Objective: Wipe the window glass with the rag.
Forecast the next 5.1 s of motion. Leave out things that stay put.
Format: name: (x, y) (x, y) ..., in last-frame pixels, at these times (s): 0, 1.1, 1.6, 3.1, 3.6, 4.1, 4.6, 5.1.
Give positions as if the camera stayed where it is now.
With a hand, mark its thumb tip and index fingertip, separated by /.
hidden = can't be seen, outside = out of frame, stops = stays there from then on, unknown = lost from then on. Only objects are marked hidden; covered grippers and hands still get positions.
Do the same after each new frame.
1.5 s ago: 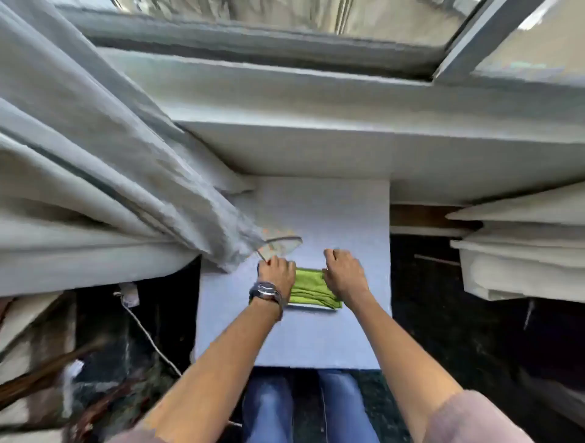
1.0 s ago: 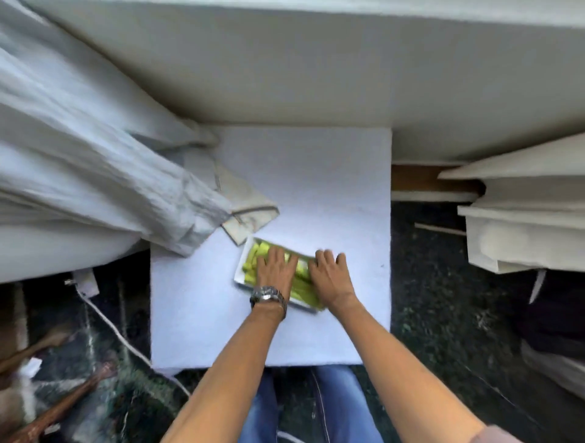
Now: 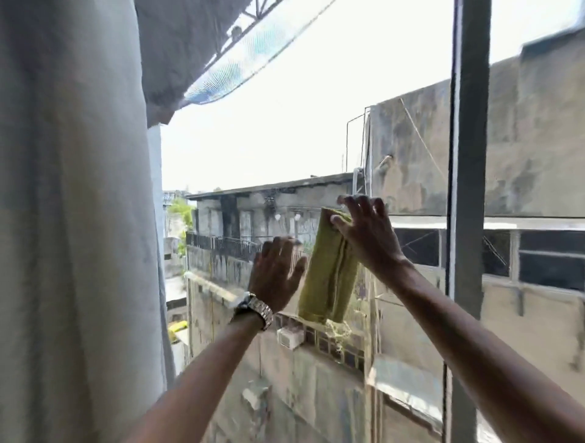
green folded rag: (330, 268) (300, 294) (319, 175) (315, 170) (354, 238) (339, 276) (348, 278) (349, 249)
left hand: (302, 258)/(295, 246) (224, 229)/(220, 203) stops
right hand: (349, 236)/(343, 221) (273, 297)/(265, 262) (294, 152)/(306, 122) (287, 162)/(290, 130) (325, 244)/(312, 214) (305, 302)/(288, 275) (306, 298)/(301, 263) (309, 242)/(326, 213)

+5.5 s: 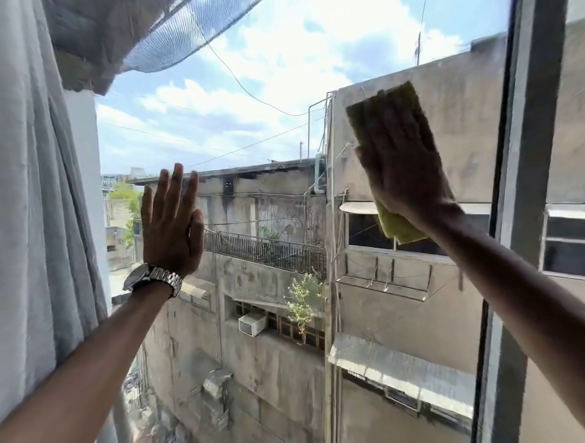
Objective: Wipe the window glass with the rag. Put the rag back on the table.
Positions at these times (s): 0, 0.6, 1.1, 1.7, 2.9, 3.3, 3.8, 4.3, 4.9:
green folded rag: (399, 163) (393, 180) (376, 252) (303, 245) (299, 240) (295, 140) (362, 153) (243, 278) outside
left hand: (195, 211)/(189, 175) (195, 211)/(190, 175) (196, 212)/(190, 177) (195, 210)/(190, 176) (190, 212)/(181, 176) (192, 211)/(182, 176) (194, 210)/(182, 174) (239, 322)/(222, 308) outside
right hand: (366, 144)/(374, 104) (357, 181)/(356, 135) (341, 269)/(314, 238) (273, 262)/(243, 236) (274, 251)/(266, 206) (263, 119)/(295, 77) (337, 129)/(367, 94) (241, 248)/(239, 232) outside

